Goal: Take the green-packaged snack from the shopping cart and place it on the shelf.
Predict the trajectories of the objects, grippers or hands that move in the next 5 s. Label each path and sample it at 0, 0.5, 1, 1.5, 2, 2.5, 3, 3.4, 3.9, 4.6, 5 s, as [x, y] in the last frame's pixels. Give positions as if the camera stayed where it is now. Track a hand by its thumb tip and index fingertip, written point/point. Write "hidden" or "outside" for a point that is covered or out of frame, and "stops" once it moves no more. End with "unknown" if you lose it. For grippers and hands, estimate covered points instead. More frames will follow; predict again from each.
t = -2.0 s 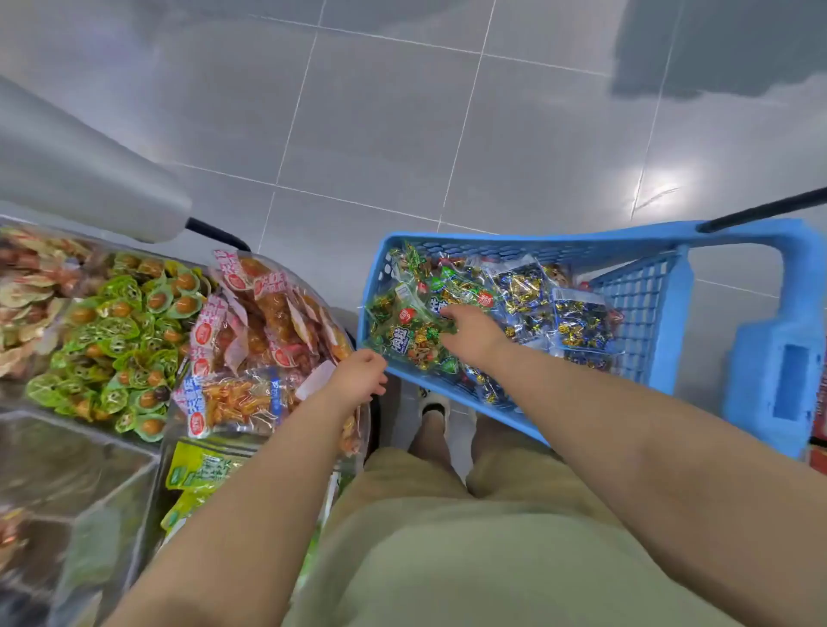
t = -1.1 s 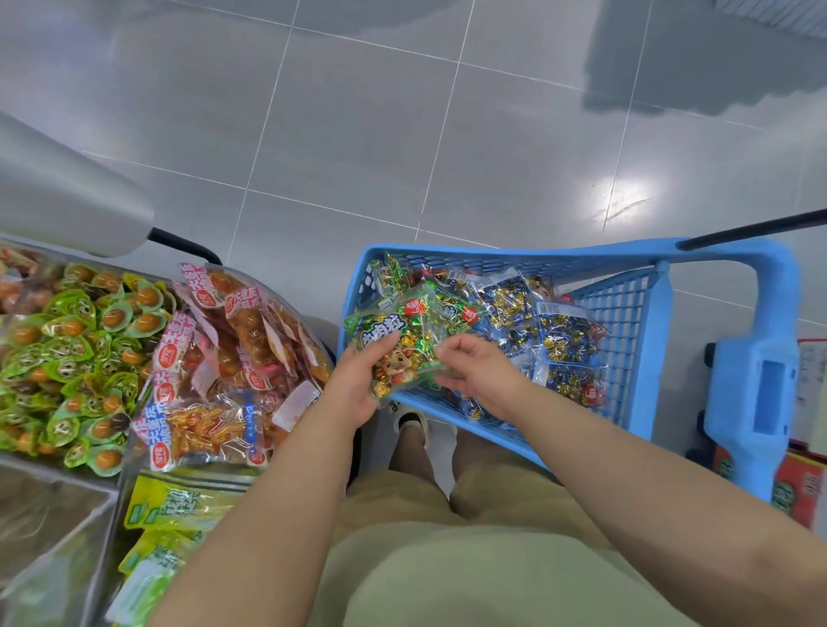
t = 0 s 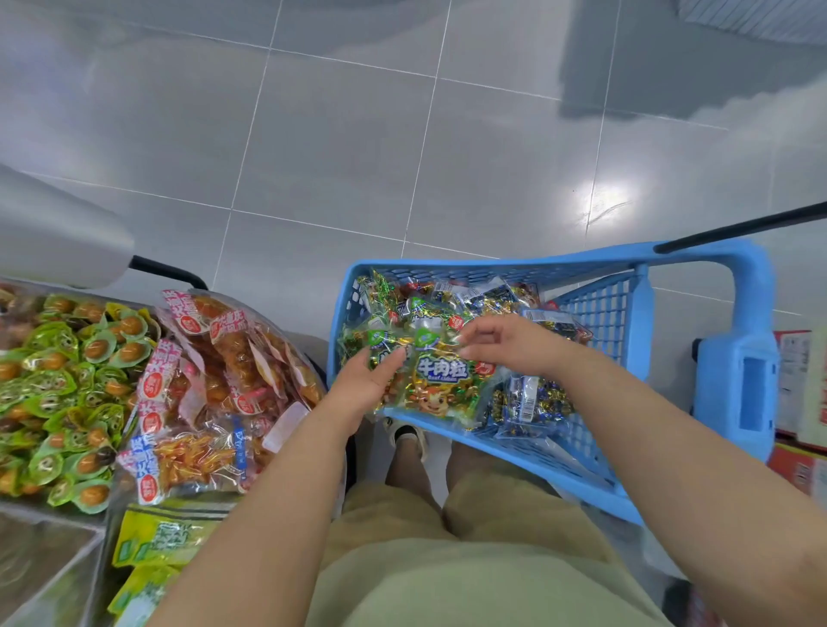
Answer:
green beef snack packet: [371, 356] hidden hidden hidden hidden hidden hidden hidden hidden outside outside
green beef snack packet: [442, 375] [382, 379] [370, 384] [274, 499] outside outside hidden outside outside outside outside
green beef snack packet: [426, 308] [426, 323] [451, 332] [412, 377] outside outside outside outside outside outside outside
left hand: [404, 339]/[366, 339] [397, 379]/[379, 364] [382, 372]/[351, 363] [290, 502]/[224, 487] outside outside unknown
right hand: [457, 355]/[455, 346] [441, 325]/[455, 302] [458, 341]/[473, 314] [429, 392]/[437, 347] outside outside outside outside outside outside outside

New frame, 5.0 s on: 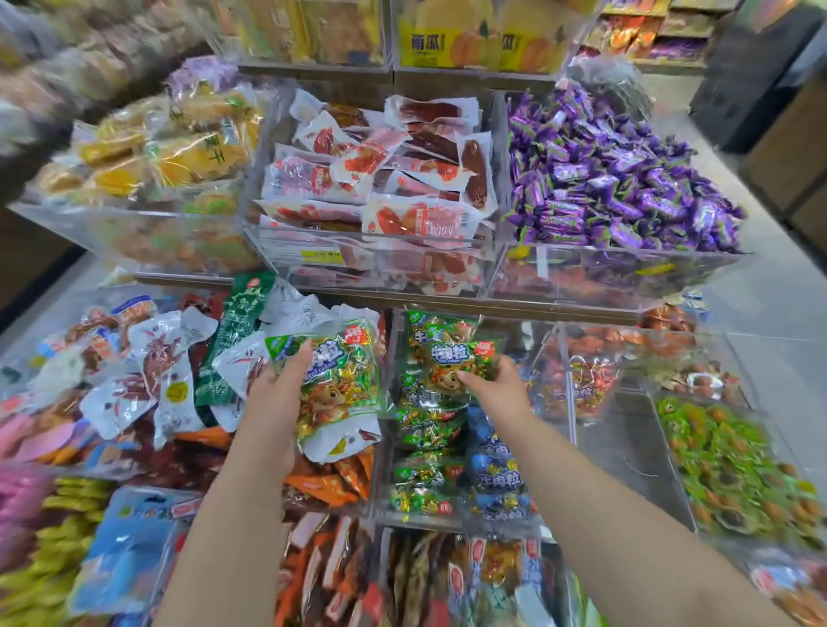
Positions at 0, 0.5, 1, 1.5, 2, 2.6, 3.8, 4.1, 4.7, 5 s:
green beef snack packet: [329, 375] [365, 370] [451, 373] [438, 376] [436, 369] [436, 368] [499, 433] hidden hidden hidden
green beef snack packet: [450, 358] [439, 352] [435, 344] [435, 344] [435, 344] [435, 344] hidden hidden hidden hidden
left hand: [302, 340]/[287, 347] [372, 362]/[338, 341] [408, 352]/[391, 343] [398, 388]/[385, 334] [393, 392]/[375, 355] [393, 393]/[376, 378] outside outside outside outside
right hand: [455, 371]/[474, 359] [436, 360]/[482, 356] [463, 396]/[482, 380] [419, 396]/[483, 348] [409, 392]/[485, 340] [411, 390]/[494, 343] outside outside outside outside

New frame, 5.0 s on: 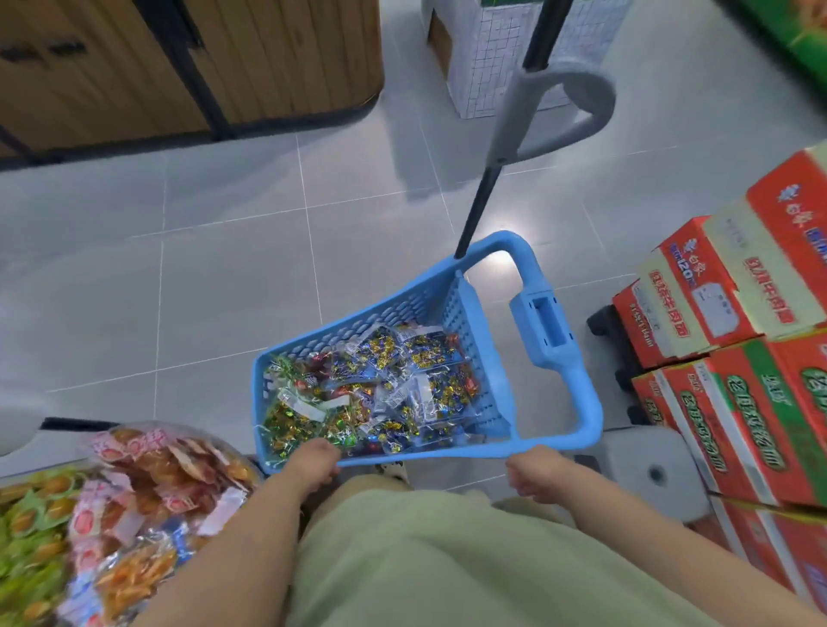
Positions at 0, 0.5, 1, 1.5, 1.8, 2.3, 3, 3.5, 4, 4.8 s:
green beef snack packet: [310, 420] [310, 420] [316, 419] [358, 384] [390, 384] [389, 395] [390, 344] [363, 327] [377, 353] [369, 334]
green beef snack packet: [287, 375] [287, 375] [287, 375] [287, 375] [287, 375] [286, 377] [302, 356] [329, 332] hidden hidden
green beef snack packet: hidden hidden hidden hidden hidden hidden hidden [273, 336] [286, 357] [304, 331]
left hand: [331, 453]/[337, 464] [292, 394]/[278, 405] [304, 406]/[288, 409] [332, 347]/[329, 363] [306, 373]/[278, 382] [288, 383]/[267, 384] [293, 364]/[289, 365] [315, 318]/[331, 331] [285, 368]/[273, 372] [304, 344]/[294, 349]
right hand: [520, 469]/[518, 470] [413, 412]/[406, 421] [404, 408]/[407, 422] [356, 375]/[382, 373] [384, 375]/[418, 373] [382, 382]/[416, 376] [381, 337]/[414, 338] [355, 310]/[383, 301] [370, 335]/[389, 340] [362, 325]/[365, 333]

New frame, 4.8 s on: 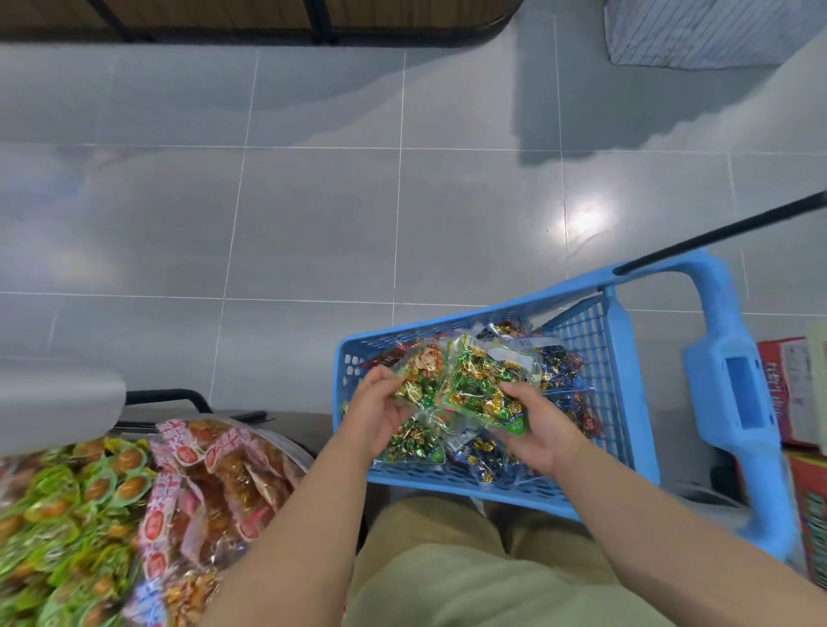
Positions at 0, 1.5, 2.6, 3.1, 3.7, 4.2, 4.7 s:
green beef snack packet: [488, 384] outside outside outside outside outside outside
green beef snack packet: [420, 378] outside hidden hidden outside hidden hidden
left hand: [409, 378]/[398, 385] outside outside outside outside outside outside
right hand: [493, 386]/[488, 387] outside outside outside outside outside outside

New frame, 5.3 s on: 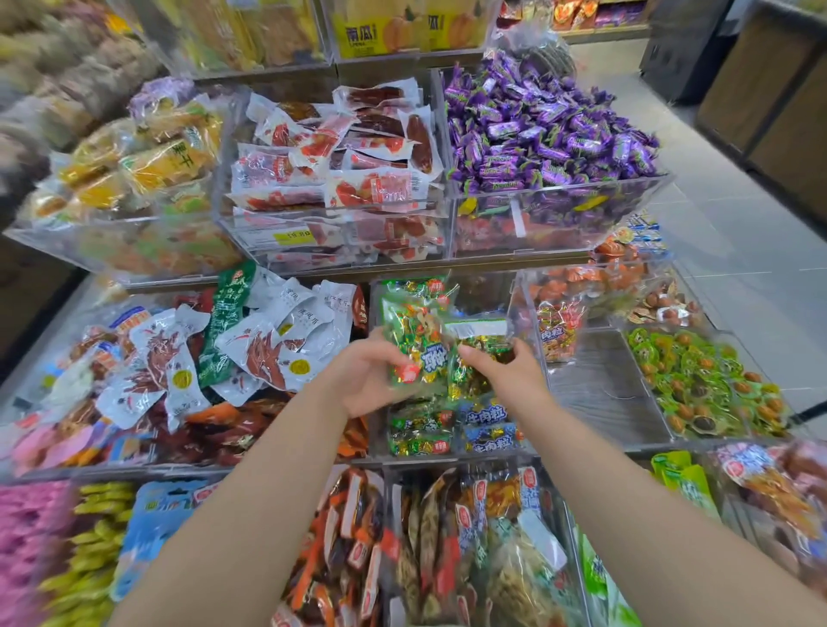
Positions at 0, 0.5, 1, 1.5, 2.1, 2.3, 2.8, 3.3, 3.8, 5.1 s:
green beef snack packet: [481, 356] [485, 348] [515, 350] [499, 368] [496, 376] [501, 352] [457, 355] [447, 353] [422, 386] [421, 373]
green beef snack packet: [416, 339] [414, 315] [425, 371] [429, 365] [425, 359] stops
left hand: [420, 372]/[417, 332] [414, 328]/[406, 313] [424, 371]/[433, 350] [431, 384]/[424, 313] [430, 384]/[418, 309] [460, 318]/[454, 326] [453, 343]/[462, 328] [378, 302]/[383, 294] [418, 406]/[397, 356] [431, 387]/[426, 307]
right hand: [459, 344]/[502, 334] [481, 332]/[512, 340] [505, 340]/[547, 339] [494, 359]/[528, 352] [494, 372]/[528, 357] [498, 359]/[518, 346] [475, 365]/[478, 341] [467, 363]/[471, 333] [422, 410]/[457, 331] [438, 286]/[448, 287]

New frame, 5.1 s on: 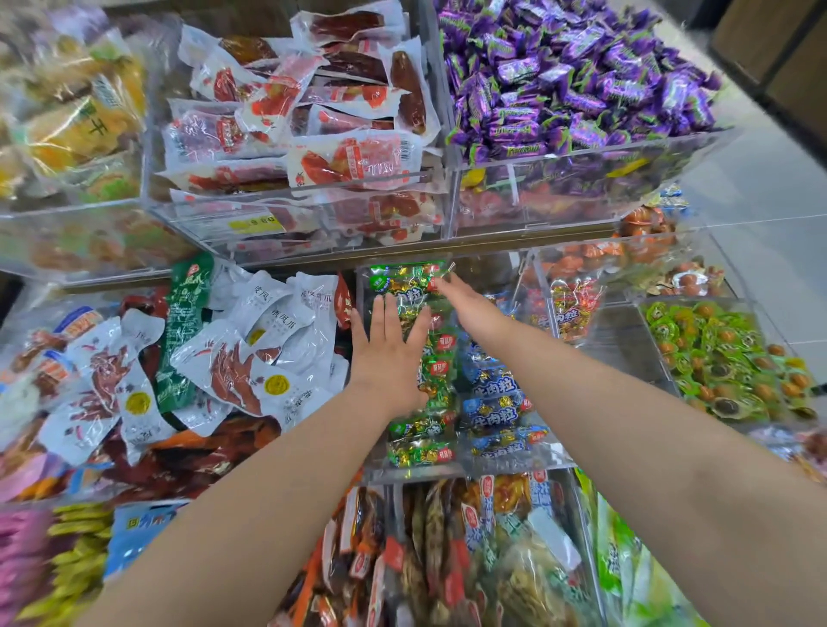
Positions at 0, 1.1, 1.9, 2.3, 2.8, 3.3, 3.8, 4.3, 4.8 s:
left hand: [432, 389]/[423, 299] outside outside outside outside outside outside outside outside
right hand: [436, 273]/[447, 270] outside outside outside outside outside outside outside outside

